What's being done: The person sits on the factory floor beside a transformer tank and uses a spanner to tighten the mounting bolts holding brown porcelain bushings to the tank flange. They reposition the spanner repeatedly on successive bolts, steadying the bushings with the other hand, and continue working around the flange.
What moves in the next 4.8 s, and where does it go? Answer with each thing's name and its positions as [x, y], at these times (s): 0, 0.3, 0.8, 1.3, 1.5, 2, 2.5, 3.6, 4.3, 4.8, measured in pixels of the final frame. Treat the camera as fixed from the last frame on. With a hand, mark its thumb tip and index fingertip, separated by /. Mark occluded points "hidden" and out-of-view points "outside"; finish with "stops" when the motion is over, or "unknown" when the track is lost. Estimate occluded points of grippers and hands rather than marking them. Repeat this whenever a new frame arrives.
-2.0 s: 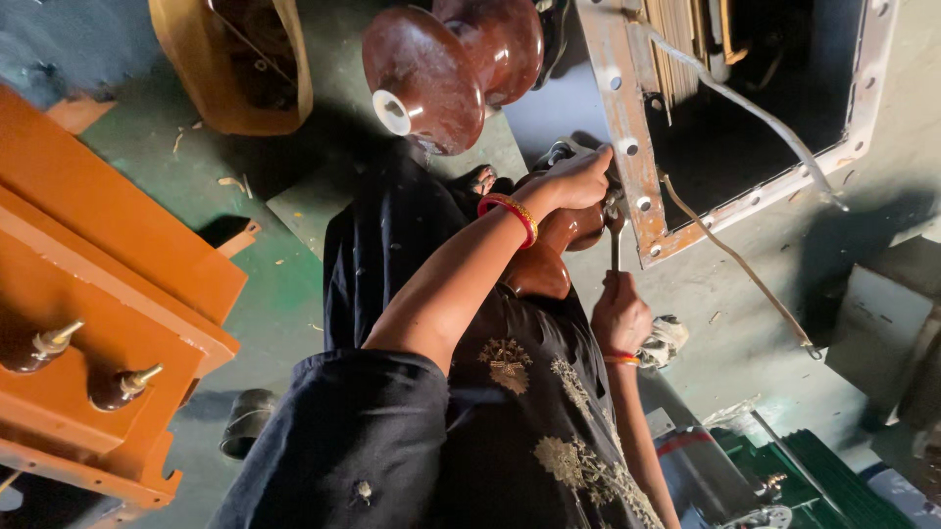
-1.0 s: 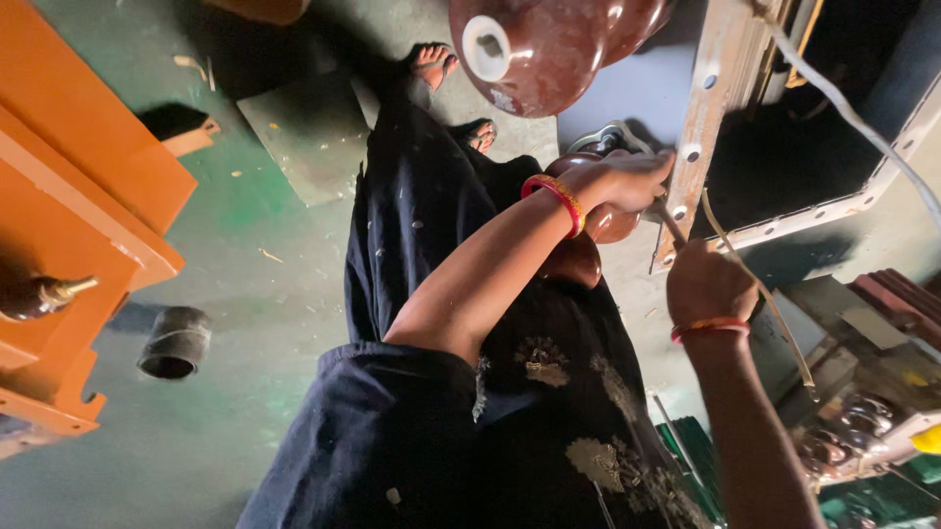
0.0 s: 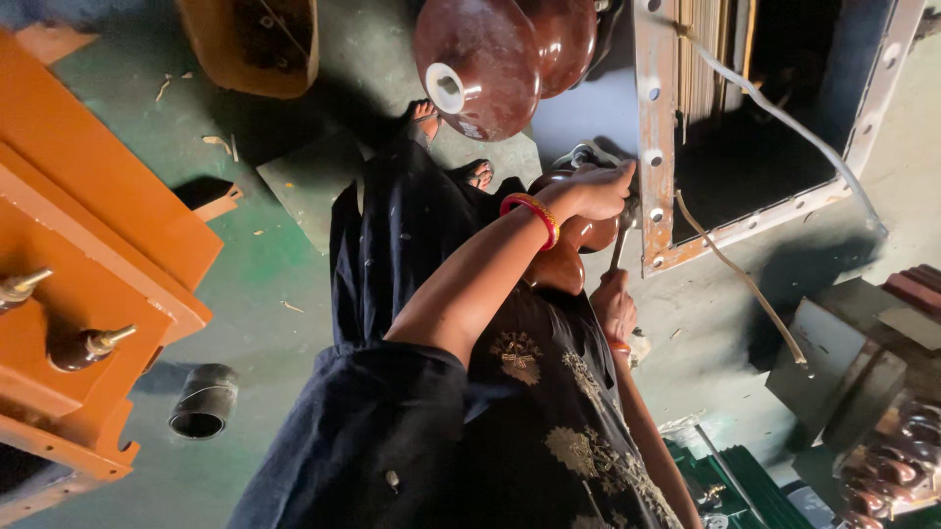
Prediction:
steel open-ended spanner: [619, 250] [649, 256] [659, 241] [608, 254] [594, 247] [646, 239] [651, 229] [613, 241] [646, 250] [643, 240]
left hand: [622, 199]/[629, 170] [623, 196]/[631, 172] [635, 202]/[641, 191] [595, 220]/[610, 208] [590, 207]/[610, 185] [598, 191]/[615, 159] [625, 195]/[633, 180] [590, 199]/[617, 173] [601, 200]/[608, 184] [607, 216]/[630, 179]
right hand: [605, 278]/[607, 278] [661, 286]/[662, 295] [672, 270]/[682, 279] [598, 277]/[601, 284] [584, 260]/[586, 265] [654, 263]/[662, 276] [662, 266]/[670, 271] [608, 263]/[609, 265] [655, 275]/[658, 285] [648, 277]/[656, 274]

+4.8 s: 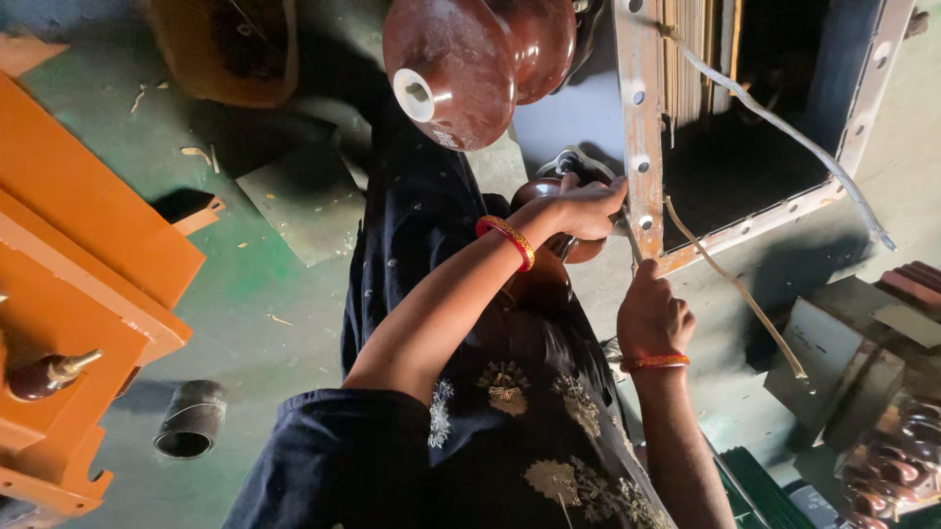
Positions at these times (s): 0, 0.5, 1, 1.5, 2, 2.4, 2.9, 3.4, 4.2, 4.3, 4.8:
steel open-ended spanner: [634, 247] [622, 246] [579, 252] [618, 252] [609, 246] [596, 241] [578, 258] [604, 270] [637, 225] [637, 226] [640, 248]
left hand: [596, 222]/[619, 184] [581, 234]/[607, 194] [574, 234]/[598, 200] [576, 222]/[598, 185] [585, 229]/[609, 181] [573, 257]/[594, 187] [573, 258]/[591, 188] [580, 230]/[596, 190] [613, 232]/[614, 209] [607, 230]/[611, 210] [596, 235]/[610, 223]
right hand: [640, 285]/[648, 281] [634, 285]/[637, 280] [562, 269]/[571, 262] [628, 287]/[631, 293] [606, 275]/[610, 276] [592, 268]/[600, 270] [569, 282]/[559, 285] [604, 309]/[598, 306] [659, 262]/[668, 258] [661, 246]/[667, 253] [656, 271]/[669, 284]

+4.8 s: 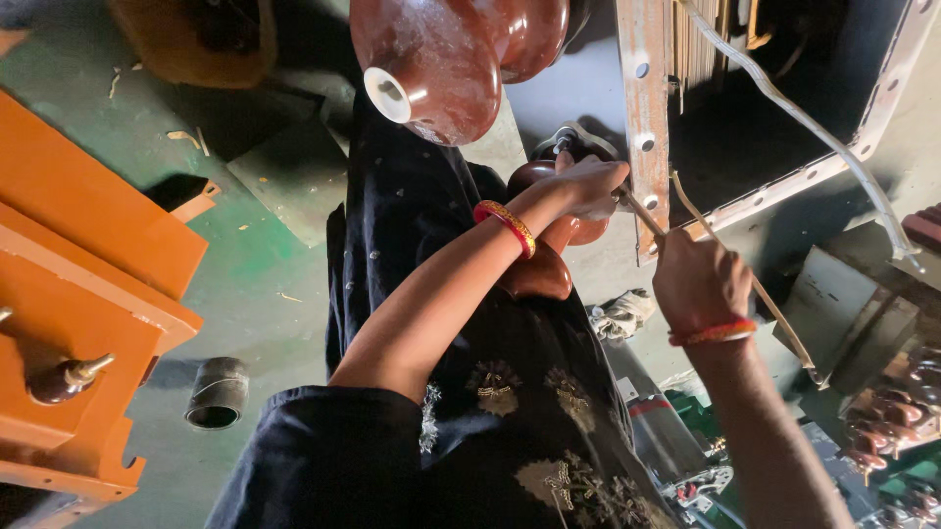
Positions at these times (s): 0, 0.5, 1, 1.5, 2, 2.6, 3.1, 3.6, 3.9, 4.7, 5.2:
steel open-ended spanner: [647, 219] [594, 225] [620, 250] [650, 230] [607, 233] [589, 251] [657, 214] [631, 192] [623, 195] hidden hidden
left hand: [601, 205]/[616, 191] [590, 191]/[599, 180] [595, 201]/[600, 185] [596, 205]/[603, 195] [582, 202]/[591, 194] [571, 196]/[577, 187] [598, 207]/[604, 185] [605, 206]/[612, 174] [600, 204]/[611, 181] [601, 201]/[599, 180] [573, 208]/[581, 176]
right hand: [664, 243]/[678, 256] [586, 255]/[582, 253] [633, 284]/[632, 287] [663, 258]/[674, 275] [611, 269]/[616, 261] [587, 282]/[598, 270] [671, 233]/[686, 248] [663, 180]/[671, 187] [649, 195]/[656, 202] [609, 202]/[618, 192] [572, 173]/[601, 164]

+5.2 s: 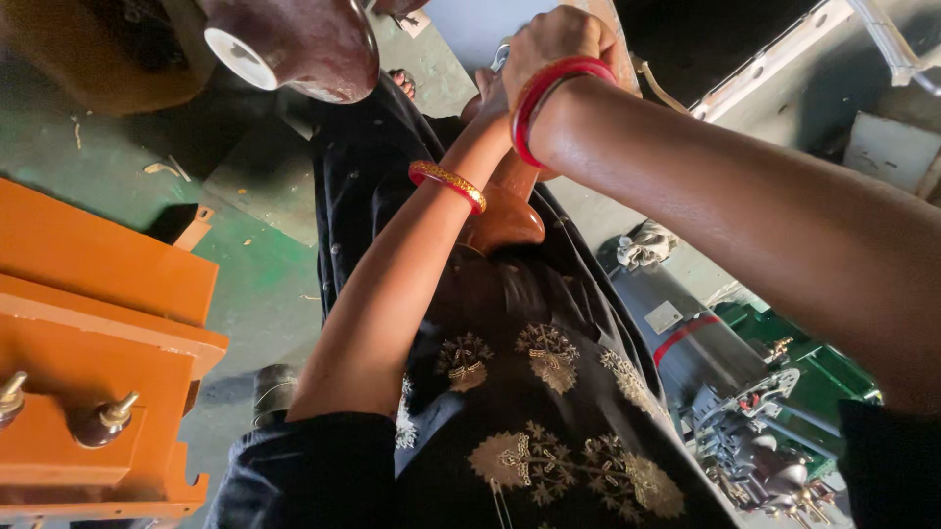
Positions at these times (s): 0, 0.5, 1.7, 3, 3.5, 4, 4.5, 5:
steel open-ended spanner: hidden [615, 130] [552, 150] [567, 126] [601, 144] [601, 156] [624, 153] [632, 155]
left hand: [555, 133]/[556, 94] [549, 128]/[564, 121] [509, 113]/[503, 65] [472, 164]/[470, 173] [467, 142]/[457, 157] [486, 147]/[475, 166] [476, 205]/[445, 157] [466, 216]/[433, 172]
right hand: [535, 92]/[566, 71] [645, 166]/[655, 168] [557, 178]/[559, 187] [555, 150]/[552, 155] [612, 181]/[616, 169] [599, 198]/[604, 185] [640, 194]/[649, 181] [645, 206]/[650, 184]

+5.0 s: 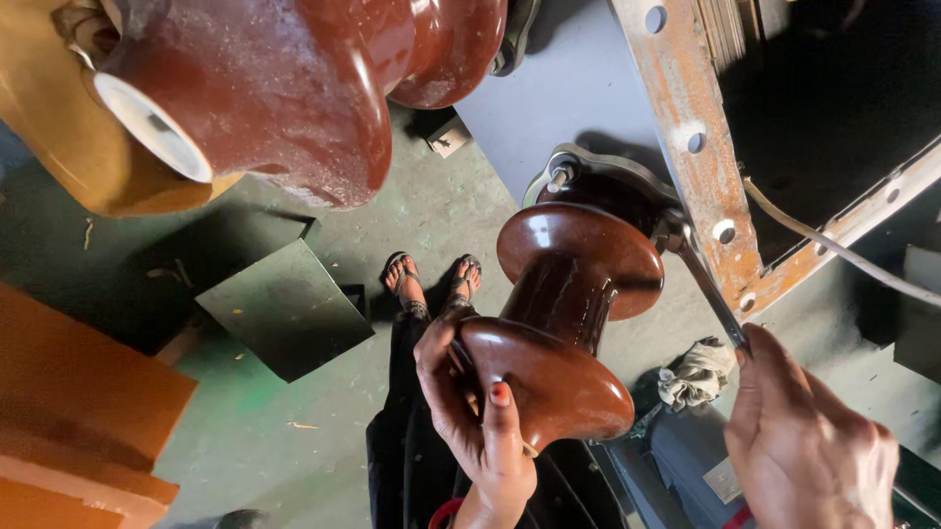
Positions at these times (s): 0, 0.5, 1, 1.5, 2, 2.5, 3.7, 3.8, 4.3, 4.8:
steel open-ended spanner: [713, 297] [676, 302] [628, 258] [711, 279] [715, 286] [673, 290] [667, 270] [703, 272] [738, 251] [774, 224]
left hand: [498, 383]/[454, 311] [485, 395]/[440, 325] [466, 375]/[429, 305] [487, 368]/[445, 301] [509, 377]/[464, 306] [510, 374]/[464, 309] [678, 296]/[667, 273] [687, 264]/[686, 243] [710, 229]/[732, 214] [735, 211]/[768, 203]
right hand: [742, 366]/[743, 336] [685, 359]/[698, 334] [608, 311]/[614, 284] [749, 352]/[758, 318] [743, 340]/[738, 319] [653, 339]/[668, 315] [808, 305]/[801, 293] [805, 307]/[797, 297] [816, 299]/[798, 278] [888, 194]/[847, 179]

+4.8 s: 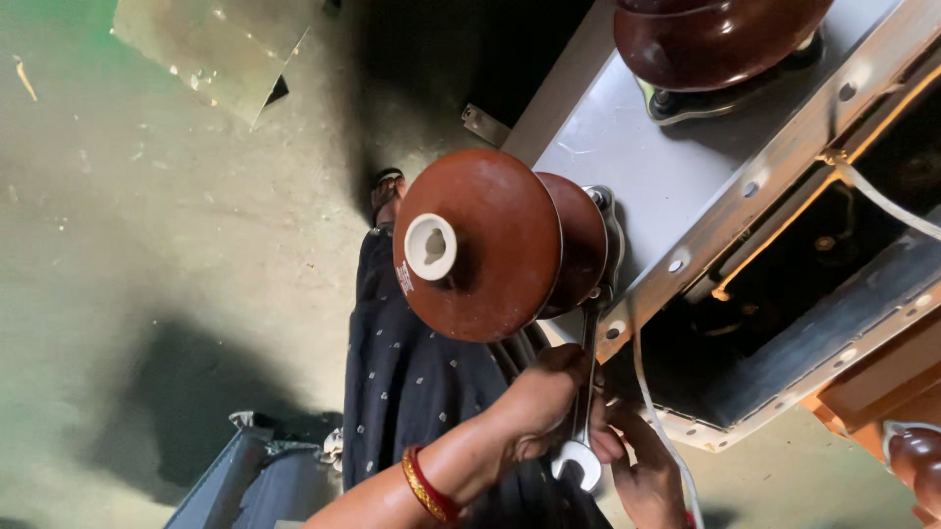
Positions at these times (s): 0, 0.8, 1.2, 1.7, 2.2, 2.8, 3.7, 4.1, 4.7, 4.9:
steel open-ended spanner: [585, 389] [553, 360] [551, 359] [570, 360] [570, 351] [611, 342] [525, 285] [484, 304] [379, 367] [296, 395]
left hand: [580, 360]/[595, 377] [535, 350]/[549, 344] [528, 333]/[541, 322] [563, 353]/[563, 345] [545, 348]/[545, 340] [604, 324]/[608, 318] [576, 289]/[575, 286] [488, 329]/[473, 329] [375, 367]/[411, 368] [296, 385]/[324, 360]
right hand: [613, 446]/[610, 418] [622, 424]/[623, 416] [633, 416]/[631, 409] [636, 419]/[635, 412] [639, 422]/[637, 414] [655, 400]/[647, 385] [665, 379]/[665, 369] [683, 388]/[698, 384] outside outside/[858, 523]

